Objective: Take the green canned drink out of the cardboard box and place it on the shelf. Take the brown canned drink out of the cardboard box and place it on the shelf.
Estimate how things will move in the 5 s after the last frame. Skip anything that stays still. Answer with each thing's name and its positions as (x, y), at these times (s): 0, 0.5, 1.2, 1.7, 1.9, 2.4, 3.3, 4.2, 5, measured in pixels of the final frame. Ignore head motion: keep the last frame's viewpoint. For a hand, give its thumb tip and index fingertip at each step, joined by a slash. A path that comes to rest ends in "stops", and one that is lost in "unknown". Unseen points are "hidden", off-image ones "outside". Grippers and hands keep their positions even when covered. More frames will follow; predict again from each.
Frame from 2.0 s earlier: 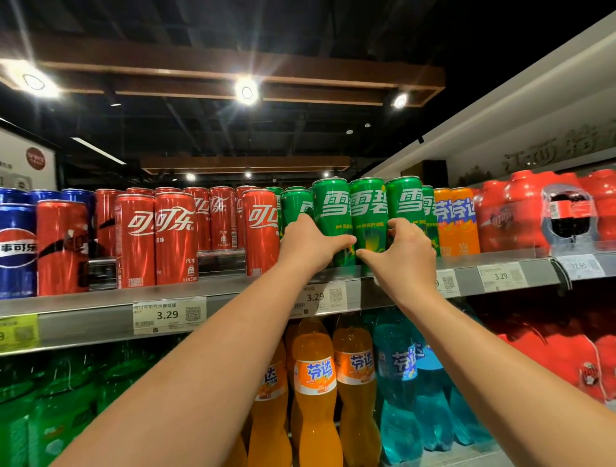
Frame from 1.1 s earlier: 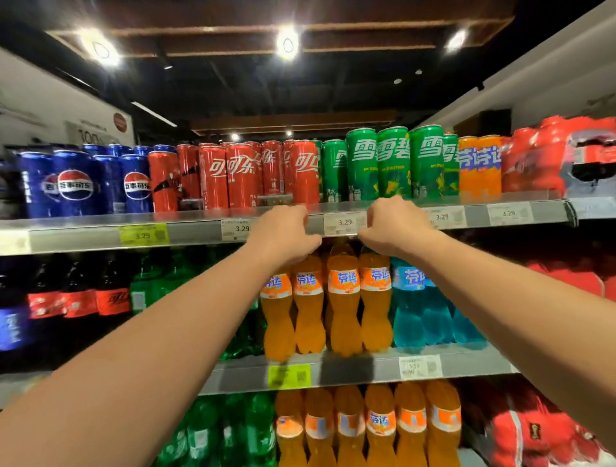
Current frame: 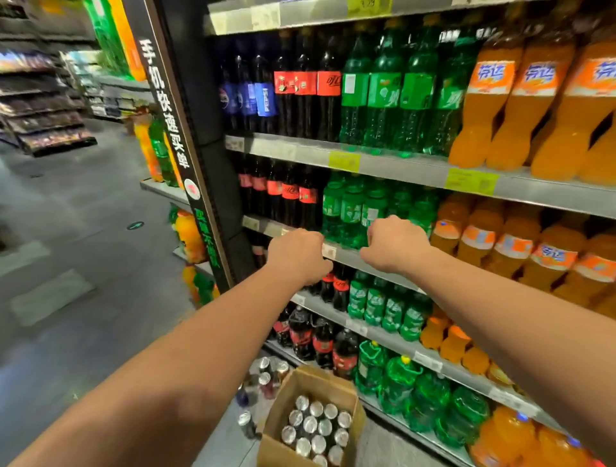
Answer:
brown Pepsi can: (302, 403) (302, 403) (302, 403) (302, 403) hidden hidden (308, 398) (279, 332) (249, 240)
brown Pepsi can: (317, 409) (317, 409) (317, 409) (317, 409) (317, 409) (315, 414) (316, 404) (304, 330) (290, 236)
left hand: (327, 256)/(317, 249) (286, 316)/(280, 311) (304, 341)/(304, 338) (299, 390)/(306, 383) (299, 399)/(307, 390) (304, 409)/(307, 396) (302, 398)/(307, 385) (276, 334)/(278, 321) (258, 230)/(256, 214)
right hand: (365, 246)/(374, 247) (315, 310)/(320, 310) (329, 341)/(333, 344) (325, 397)/(327, 395) (323, 409)/(318, 401) (321, 418)/(314, 403) (319, 409)/(317, 394) (300, 337)/(312, 324) (289, 226)/(301, 212)

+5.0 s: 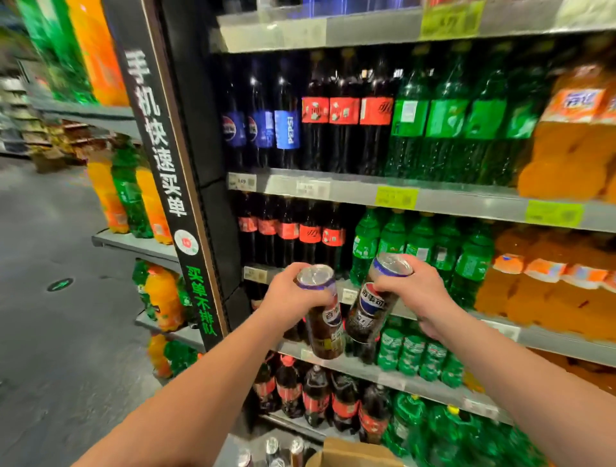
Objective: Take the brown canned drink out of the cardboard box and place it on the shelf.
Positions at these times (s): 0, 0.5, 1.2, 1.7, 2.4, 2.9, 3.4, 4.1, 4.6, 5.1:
brown Pepsi can: (322, 312) (297, 241) (295, 115) (265, 26) outside outside outside outside stops
brown Pepsi can: (376, 299) (374, 219) (357, 99) (323, 12) outside outside outside outside outside outside
left hand: (334, 296)/(323, 274) (312, 201)/(293, 181) (319, 48)/(294, 53) outside outside outside outside outside outside outside
right hand: (371, 285)/(379, 264) (359, 182)/(370, 170) (338, 53)/(350, 45) outside outside outside outside outside outside outside

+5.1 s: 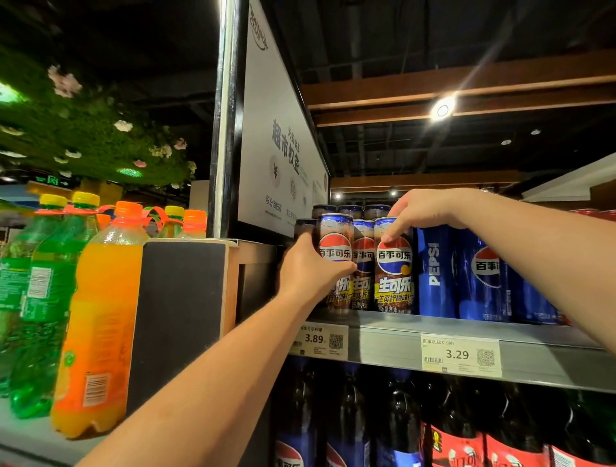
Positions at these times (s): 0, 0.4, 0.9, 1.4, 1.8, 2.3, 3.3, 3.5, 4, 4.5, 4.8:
brown Pepsi can: (336, 263) (335, 263) (335, 264) (337, 261) (333, 261) (313, 259) (322, 260) (322, 260) (322, 260) hidden hidden
left hand: (355, 263)/(323, 233) (354, 261)/(322, 237) (352, 259)/(319, 235) (300, 228)/(327, 250) (293, 227)/(323, 255) (282, 230)/(305, 249) (406, 339)/(368, 325) (482, 442)/(418, 412) outside outside unknown
right hand: (378, 241)/(386, 236) (380, 241)/(387, 239) (371, 224)/(383, 203) (371, 222)/(359, 249) (361, 228)/(345, 267) (345, 230)/(328, 267) (440, 347)/(455, 358) (531, 459)/outside outside outside unknown

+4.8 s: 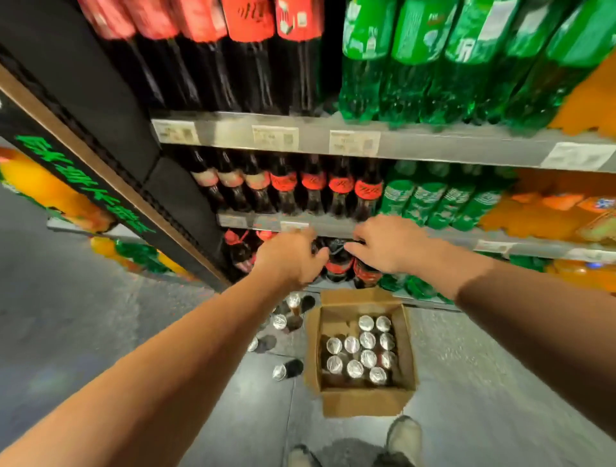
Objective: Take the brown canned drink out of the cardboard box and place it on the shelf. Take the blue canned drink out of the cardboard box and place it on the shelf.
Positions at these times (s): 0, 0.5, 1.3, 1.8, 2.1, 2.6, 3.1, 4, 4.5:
brown Pepsi can: (366, 324) (366, 324) (366, 324) (366, 321) (364, 323) (353, 324) (353, 327) (359, 332) hidden
blue Pepsi can: (383, 324) (383, 324) (383, 324) (383, 320) (382, 323) (375, 326) (378, 318) (424, 275) hidden
left hand: (326, 244)/(312, 242) (354, 296)/(344, 287) (358, 327)/(365, 316) (371, 321)/(374, 314) (362, 320)/(368, 315) (351, 323)/(357, 310) (346, 329)/(345, 314) (359, 287)/(329, 231) unknown
right hand: (342, 238)/(360, 241) (368, 294)/(373, 294) (385, 329)/(378, 316) (383, 320)/(379, 320) (378, 320)/(379, 319) (386, 325)/(377, 316) (379, 328)/(383, 310) (414, 258)/(438, 234) unknown

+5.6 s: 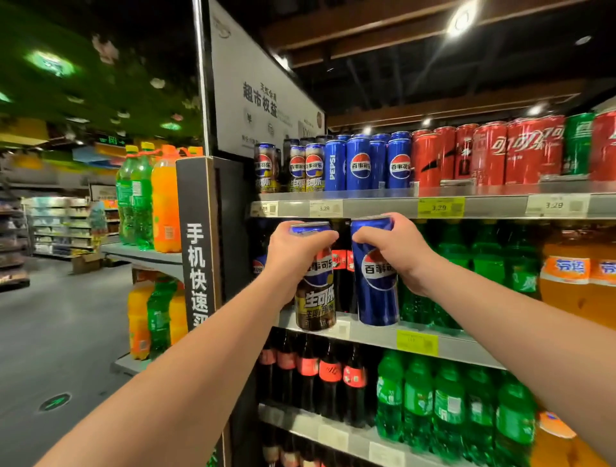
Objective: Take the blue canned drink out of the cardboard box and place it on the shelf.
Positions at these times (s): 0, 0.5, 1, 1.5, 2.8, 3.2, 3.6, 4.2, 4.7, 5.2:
brown Pepsi can: (314, 276) (303, 230) (275, 165) (281, 151) (289, 169) stops
blue Pepsi can: (375, 272) (353, 232) (316, 188) (321, 172) (316, 186) (317, 182) (322, 180) (355, 160) (393, 144) (395, 158)
left hand: (338, 233)/(312, 225) (324, 192)/(302, 185) (287, 126)/(273, 132) (291, 114)/(276, 115) (300, 145)/(284, 143) (291, 140)/(297, 150) (321, 177)/(318, 155) (363, 160)/(346, 136) (368, 122)/(385, 138) (357, 139)/(373, 156)
right hand: (350, 237)/(359, 227) (330, 199)/(341, 196) (298, 154)/(314, 151) (299, 142)/(321, 137) (302, 158)/(313, 157) (300, 153)/(315, 153) (305, 148)/(329, 148) (372, 166)/(371, 164) (380, 163)/(386, 151) (382, 178)/(393, 164)

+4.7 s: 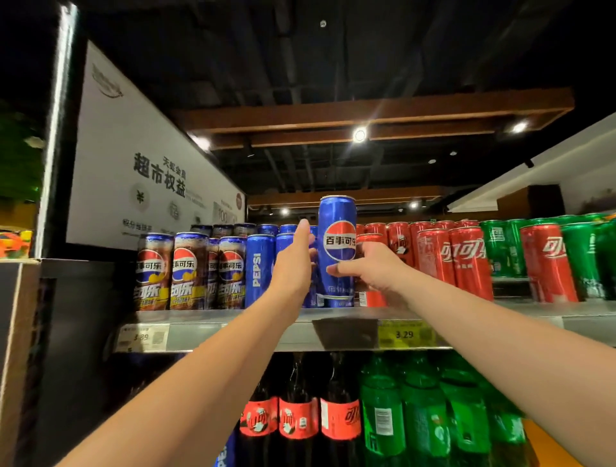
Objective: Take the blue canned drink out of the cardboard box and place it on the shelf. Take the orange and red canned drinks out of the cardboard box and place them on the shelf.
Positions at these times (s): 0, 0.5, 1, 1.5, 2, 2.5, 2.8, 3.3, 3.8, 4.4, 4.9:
blue Pepsi can: (338, 247) (338, 263) (328, 268) (326, 268) (324, 267) (324, 267) (324, 267) (324, 267) hidden hidden hidden
left hand: (307, 221)/(328, 241) (292, 240)/(311, 259) (304, 239)/(319, 264) (309, 239)/(314, 265) (316, 260)/(307, 293) (321, 338)/(304, 323) (301, 403)/(289, 386) outside outside outside unknown
right hand: (324, 273)/(329, 255) (323, 288)/(336, 270) (318, 293)/(325, 278) (322, 294)/(335, 282) (338, 292)/(347, 290) (374, 338)/(376, 322) (378, 423)/(385, 407) outside outside outside unknown

